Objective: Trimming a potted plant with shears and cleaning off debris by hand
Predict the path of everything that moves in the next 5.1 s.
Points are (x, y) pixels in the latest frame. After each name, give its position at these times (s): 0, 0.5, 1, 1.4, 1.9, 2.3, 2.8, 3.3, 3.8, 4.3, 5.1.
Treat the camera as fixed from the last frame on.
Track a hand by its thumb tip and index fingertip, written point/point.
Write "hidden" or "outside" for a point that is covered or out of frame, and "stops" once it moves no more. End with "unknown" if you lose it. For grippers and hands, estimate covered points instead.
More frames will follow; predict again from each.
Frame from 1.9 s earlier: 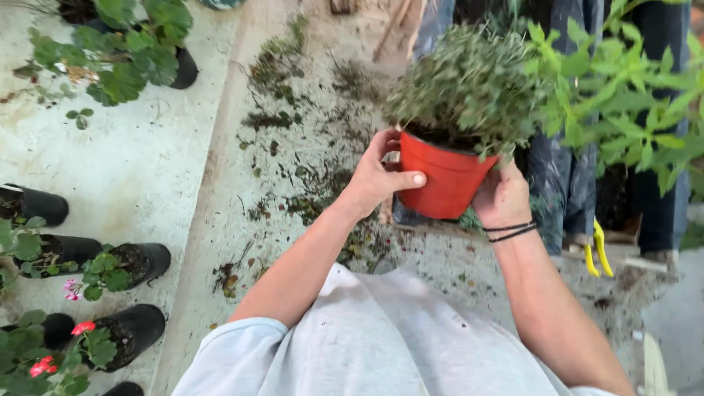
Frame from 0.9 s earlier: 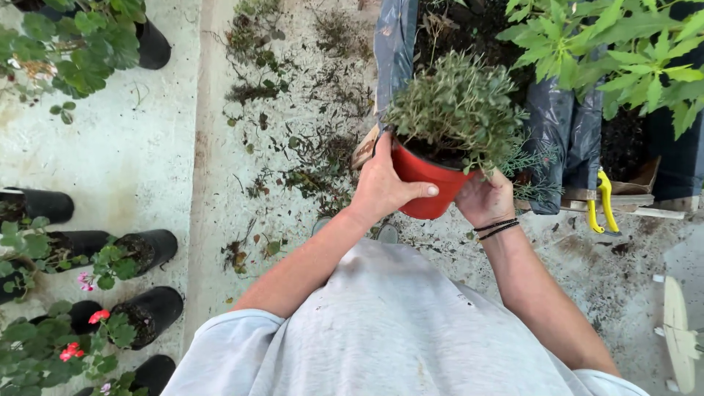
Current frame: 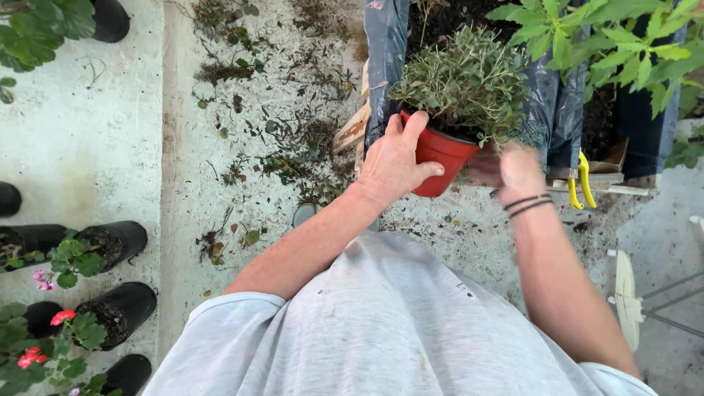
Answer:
bushy plant in red pot: (449, 113) (462, 125) (466, 127) (471, 129) (474, 132) (465, 130) (449, 127) (421, 124) (411, 123) stops
left hand: (441, 174)/(427, 120) (439, 180)/(424, 142) (442, 184)/(428, 146) (445, 186)/(431, 148) (444, 185)/(430, 151) (447, 174)/(427, 147) (427, 160)/(408, 146) (399, 157)/(380, 148) (389, 156)/(378, 147) (396, 156)/(375, 145) (402, 151)/(378, 143)
right hand: (496, 138)/(483, 144) (498, 142)/(501, 157) (476, 139)/(506, 118) (497, 109)/(519, 75) (623, 127)/(622, 124) (508, 177)/(505, 172) (497, 148)/(489, 139) (477, 139)/(471, 131) (449, 124)/(468, 112) (442, 132)/(468, 112) (429, 134)/(429, 118)

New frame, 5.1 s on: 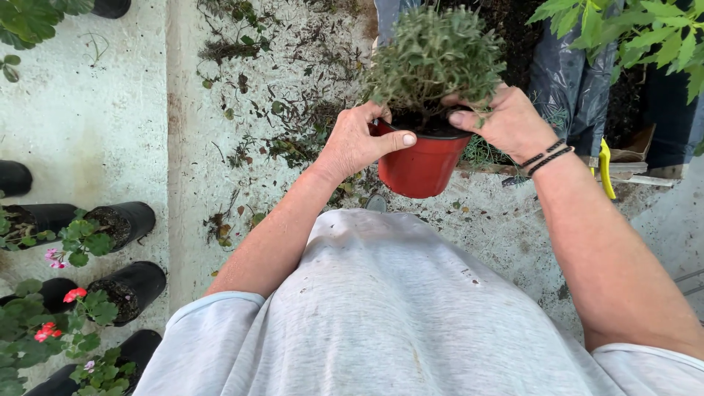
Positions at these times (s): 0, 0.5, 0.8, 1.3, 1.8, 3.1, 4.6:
bushy plant in red pot: (428, 106) (425, 106) (427, 104) (422, 109) (431, 112) (439, 110) (440, 114)
left hand: (414, 140)/(388, 131) (409, 137)/(396, 123) (411, 132)/(391, 124) (420, 139)/(396, 128) (422, 149)/(400, 135) (426, 143)/(407, 125) (446, 155)/(413, 135)
right hand: (444, 121)/(444, 104) (452, 109)/(462, 99) (515, 92)/(510, 91) (449, 104)/(450, 78) (481, 67)/(466, 75) (477, 103)/(487, 96) (476, 100)/(467, 96)

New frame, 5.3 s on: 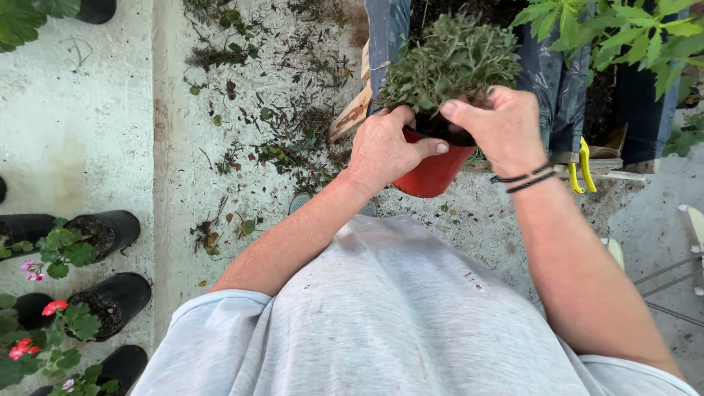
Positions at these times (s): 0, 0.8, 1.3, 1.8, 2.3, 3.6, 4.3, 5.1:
left hand: (447, 146)/(417, 132) (445, 144)/(413, 130) (443, 151)/(416, 133) (451, 150)/(421, 133) (442, 145)/(414, 128) (420, 131)/(398, 119) (401, 111)/(400, 100) (441, 98)/(426, 106)
right hand: (445, 106)/(456, 105) (546, 102)/(534, 93) (473, 82)/(480, 82) (455, 97)/(463, 75) (576, 86)/(568, 86) (490, 106)/(496, 99) (470, 130)/(472, 126) (471, 130)/(483, 116)

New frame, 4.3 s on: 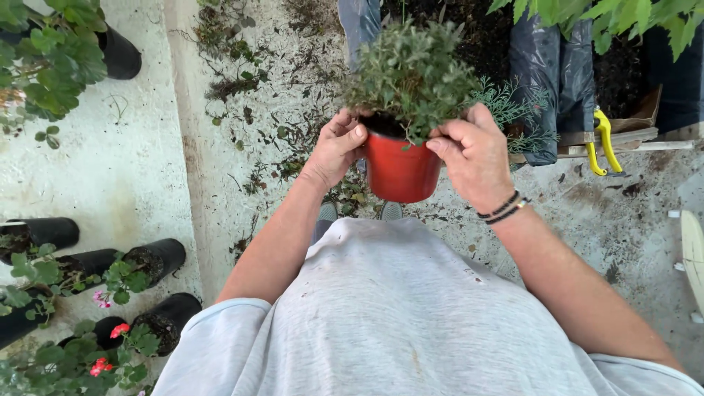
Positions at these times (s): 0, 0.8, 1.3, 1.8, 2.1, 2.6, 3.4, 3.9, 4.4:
bushy plant in red pot: (407, 114) (397, 119) (389, 121) (386, 125) (392, 127) (401, 122) (409, 128) (405, 129) (400, 129)
left hand: (366, 127)/(368, 115) (393, 113)/(379, 123) (383, 106)/(356, 128) (385, 112)/(354, 134) (387, 115)/(358, 136) (416, 160)/(392, 127) (398, 126)/(391, 135) (390, 126)/(390, 130) (397, 128)/(393, 129)
right hand: (430, 139)/(433, 134) (431, 138)/(438, 123) (410, 141)/(407, 129) (416, 130)/(423, 120) (421, 112)/(422, 118) (443, 141)/(418, 131) (441, 141)/(445, 132) (443, 120)/(451, 130) (401, 136)/(415, 139)

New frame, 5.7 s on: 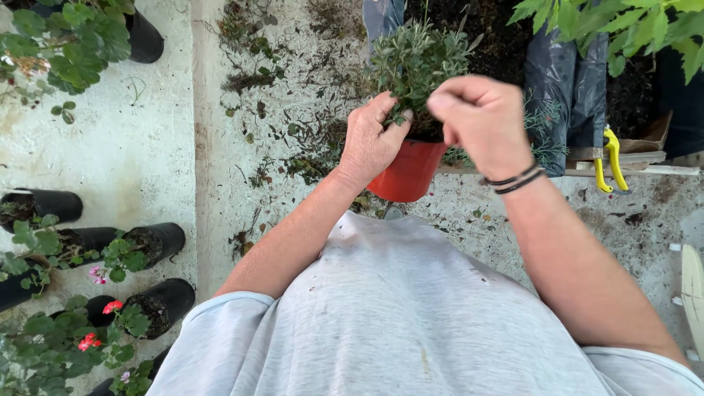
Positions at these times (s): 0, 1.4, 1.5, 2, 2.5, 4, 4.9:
left hand: (411, 112)/(406, 114) (423, 149)/(410, 105) (425, 150)/(409, 105) (402, 114)/(392, 121) (392, 120)/(388, 120) (414, 118)/(362, 71) (396, 118)/(367, 66)
right hand: (435, 103)/(427, 100) (440, 125)/(423, 114) (431, 120)/(406, 117) (473, 108)/(459, 113) (462, 90)/(453, 86) (420, 144)/(423, 143) (445, 120)/(437, 103)

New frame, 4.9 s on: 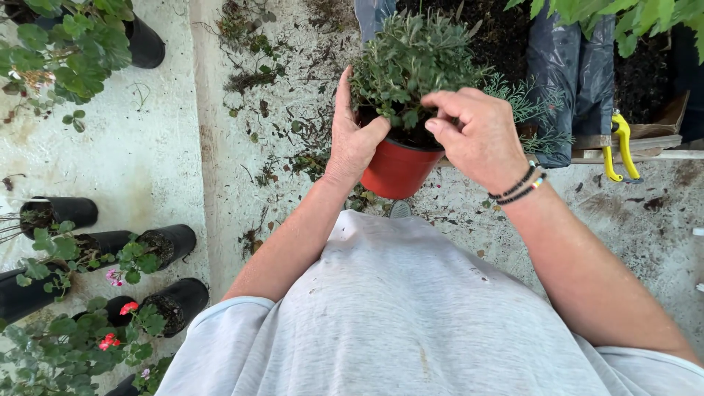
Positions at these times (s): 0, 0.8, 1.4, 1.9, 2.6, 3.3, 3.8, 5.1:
left hand: (383, 118)/(352, 66) (392, 108)/(362, 68) (387, 104)/(371, 67) (380, 107)/(367, 67) (381, 106)/(374, 68) (375, 113)/(362, 73) (377, 110)/(368, 73) (356, 112)/(342, 74)
right hand: (432, 119)/(424, 102) (423, 92)/(426, 94) (417, 93)/(424, 91) (410, 63)/(413, 75) (439, 145)/(437, 143) (416, 117)/(425, 131) (424, 122)/(428, 132) (418, 159)/(416, 156)

